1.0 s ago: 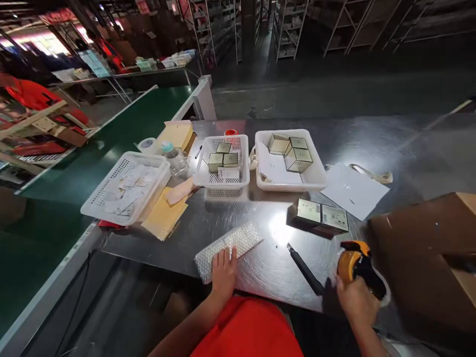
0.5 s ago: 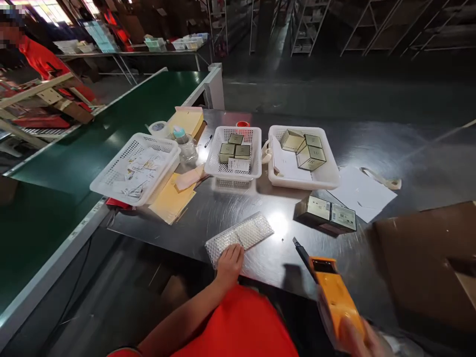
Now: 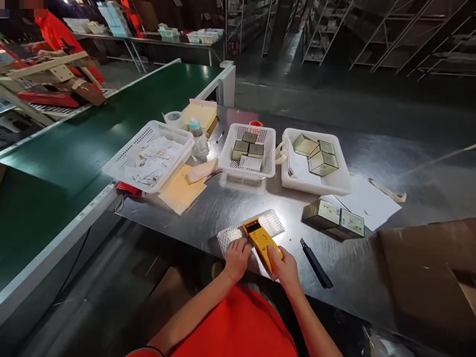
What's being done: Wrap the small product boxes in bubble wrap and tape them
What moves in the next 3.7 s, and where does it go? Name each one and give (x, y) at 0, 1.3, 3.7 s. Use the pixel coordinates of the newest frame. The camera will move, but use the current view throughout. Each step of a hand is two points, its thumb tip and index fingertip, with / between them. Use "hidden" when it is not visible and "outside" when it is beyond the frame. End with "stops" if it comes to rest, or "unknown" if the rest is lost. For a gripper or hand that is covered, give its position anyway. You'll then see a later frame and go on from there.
orange tape dispenser: (263, 246) (258, 261) (385, 288)
bubble-wrapped bundle of boxes: (249, 232) (239, 207) (266, 237)
left hand: (244, 248)/(249, 245) (227, 222)/(234, 191) (263, 224)/(264, 224)
right hand: (269, 246)/(271, 259) (261, 262)/(259, 271) (353, 266)/(357, 261)

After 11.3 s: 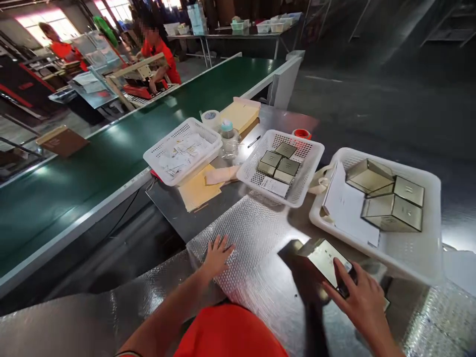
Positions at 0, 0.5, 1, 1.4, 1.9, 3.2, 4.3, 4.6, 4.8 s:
pair of small gold product boxes: (344, 278) (246, 244) (239, 236) (239, 235) (240, 240) (240, 239) (239, 242) (237, 243) (235, 247)
long strip of bubble wrap: (227, 253) (212, 265) (208, 268) (208, 272) (208, 272) (201, 271) (198, 274) (196, 276) (194, 277)
left hand: (225, 269)/(234, 245) (232, 267)/(226, 243) (233, 266)/(227, 243) (231, 265)/(228, 243) (243, 254)/(244, 232) (231, 249)/(241, 241) (236, 244)/(231, 252) (235, 243)/(233, 251) (229, 246)/(232, 250)
right hand: (327, 278)/(332, 258) (239, 249)/(243, 233) (235, 241)/(240, 227) (234, 241)/(239, 226) (265, 223)/(267, 217) (243, 256)/(235, 242) (242, 230)/(244, 224) (238, 232)/(240, 231) (235, 239)/(239, 229)

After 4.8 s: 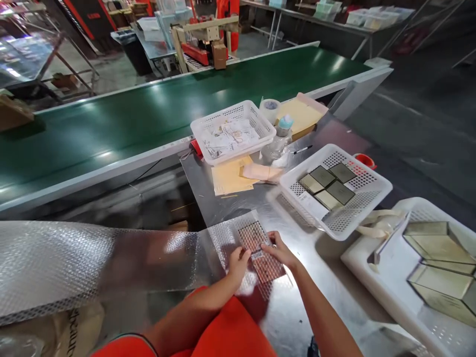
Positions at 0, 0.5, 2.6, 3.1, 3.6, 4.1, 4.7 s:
pair of small gold product boxes: (260, 253) (276, 254) (288, 248) (284, 251) (305, 270) (295, 270) (289, 266)
long strip of bubble wrap: (201, 256) (203, 255) (207, 240) (210, 238) (217, 256) (214, 253) (202, 246)
left hand: (252, 249)/(251, 251) (269, 247)/(266, 258) unknown
right hand: (261, 245)/(264, 235) (277, 245)/(285, 232) (278, 241)/(297, 235) (285, 248)/(295, 239) (316, 264)/(317, 266) (298, 263)/(308, 256) (288, 261)/(306, 256)

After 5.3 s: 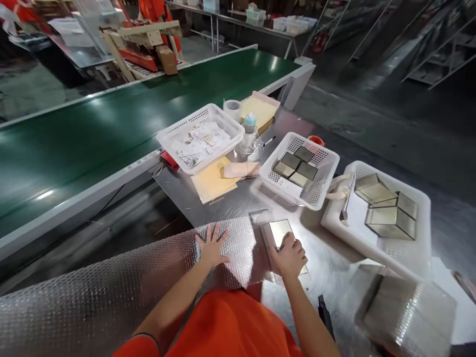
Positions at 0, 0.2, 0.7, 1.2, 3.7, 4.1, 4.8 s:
pair of small gold product boxes: (283, 247) (284, 246) (282, 247) (285, 246) (269, 249) (263, 251) (290, 250)
long strip of bubble wrap: (197, 258) (197, 257) (196, 256) (197, 266) (222, 254) (196, 264) (213, 263)
left hand: (228, 261)/(227, 231) (229, 261)/(228, 230) (234, 262)/(239, 235) (250, 308)/(261, 282) unknown
right hand: (274, 242)/(290, 233) (279, 242)/(295, 233) (272, 242)/(290, 234) (280, 242)/(296, 233) (263, 253)/(272, 243) (255, 253)/(252, 243) (288, 243)/(291, 238)

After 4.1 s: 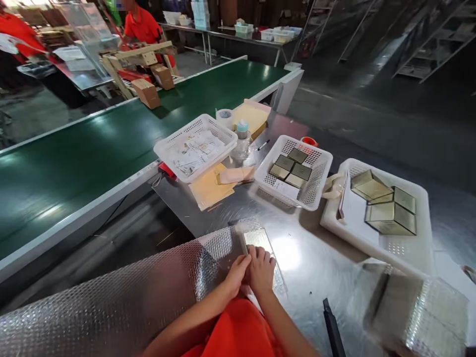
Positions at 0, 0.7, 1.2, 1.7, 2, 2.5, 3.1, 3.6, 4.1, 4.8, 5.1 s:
pair of small gold product boxes: (262, 255) (290, 253) (289, 251) (291, 253) (295, 252) (289, 254) (271, 262) (253, 268) (284, 254) (277, 259) (274, 262)
long strip of bubble wrap: (195, 273) (213, 271) (220, 268) (230, 265) (238, 262) (219, 281) (189, 302) (175, 310) (198, 290) (195, 295) (186, 302)
left hand: (253, 256)/(252, 257) (283, 250)/(273, 244) (290, 252)/(276, 244) (288, 252)/(279, 247) (290, 251)/(279, 247) (268, 267)/(256, 248) (248, 271)/(245, 257) (237, 271)/(235, 265) (276, 258)/(271, 248) (242, 289)/(241, 260) (240, 288)/(241, 261)
right hand: (254, 258)/(251, 248) (287, 246)/(290, 240) (291, 248)/(292, 236) (315, 254)/(296, 248) (317, 252)/(299, 254) (291, 249)/(286, 230) (261, 265)/(266, 247) (244, 283)/(237, 260) (277, 259)/(287, 234) (270, 265)/(267, 246) (263, 266)/(274, 241)

